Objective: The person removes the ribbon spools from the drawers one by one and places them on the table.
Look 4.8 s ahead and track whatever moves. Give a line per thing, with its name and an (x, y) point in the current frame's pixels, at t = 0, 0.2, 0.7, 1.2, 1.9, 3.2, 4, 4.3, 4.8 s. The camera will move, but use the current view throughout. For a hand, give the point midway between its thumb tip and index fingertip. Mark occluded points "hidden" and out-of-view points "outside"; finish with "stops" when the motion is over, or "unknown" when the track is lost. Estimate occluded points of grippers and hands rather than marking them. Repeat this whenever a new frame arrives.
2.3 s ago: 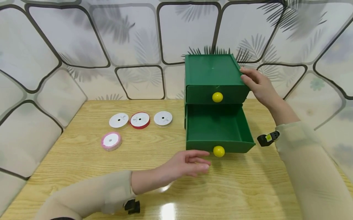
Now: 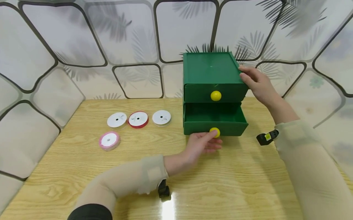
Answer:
green middle drawer with yellow knob: (215, 123) (214, 120) (213, 114) (212, 112) stops
green bottom drawer with yellow knob: hidden hidden (211, 125) (211, 125) (211, 125) (209, 123) (210, 125) (210, 128) (211, 135)
left hand: (219, 134) (218, 130) (216, 121) (215, 116) (214, 115) (211, 129) (212, 132) (213, 138) (214, 147)

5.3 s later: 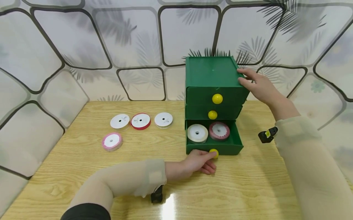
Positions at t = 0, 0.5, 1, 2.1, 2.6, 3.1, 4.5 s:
cream ribbon spool: (197, 133) (197, 133) (197, 133) (197, 133) (197, 133) (199, 138) (200, 140)
left hand: (217, 157) (218, 162) (218, 164) (209, 140) (202, 134) (205, 138) (202, 140)

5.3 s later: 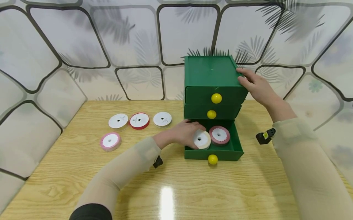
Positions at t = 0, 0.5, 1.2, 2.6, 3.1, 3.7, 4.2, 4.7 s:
cream ribbon spool: (201, 139) (201, 137) (198, 132) (151, 139) (142, 141) (139, 142) stops
left hand: (202, 140) (203, 137) (200, 132) (154, 140) (144, 140) (141, 141) (142, 140) (158, 131)

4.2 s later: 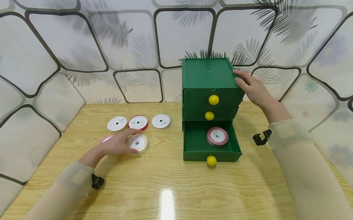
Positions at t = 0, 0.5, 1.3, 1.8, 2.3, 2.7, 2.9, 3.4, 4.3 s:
left hand: (141, 142) (156, 133) (193, 129) (212, 135) (222, 138) stops

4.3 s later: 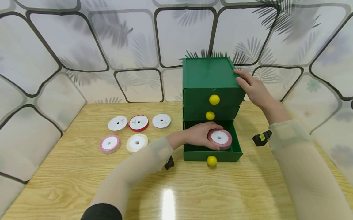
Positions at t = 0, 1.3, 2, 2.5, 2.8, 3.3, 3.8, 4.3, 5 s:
dusty rose ribbon spool: (220, 139) (190, 136) (164, 133) (158, 134) (158, 136) (160, 138) stops
left hand: (221, 138) (191, 136) (166, 133) (159, 135) (160, 136) (162, 138) (161, 139) (163, 134) (177, 148)

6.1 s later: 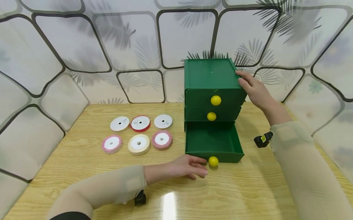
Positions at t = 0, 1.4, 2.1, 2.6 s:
green bottom drawer with yellow knob: (213, 149) (213, 147) (211, 133) (210, 128)
left hand: (206, 166) (214, 160) (213, 141) (211, 133)

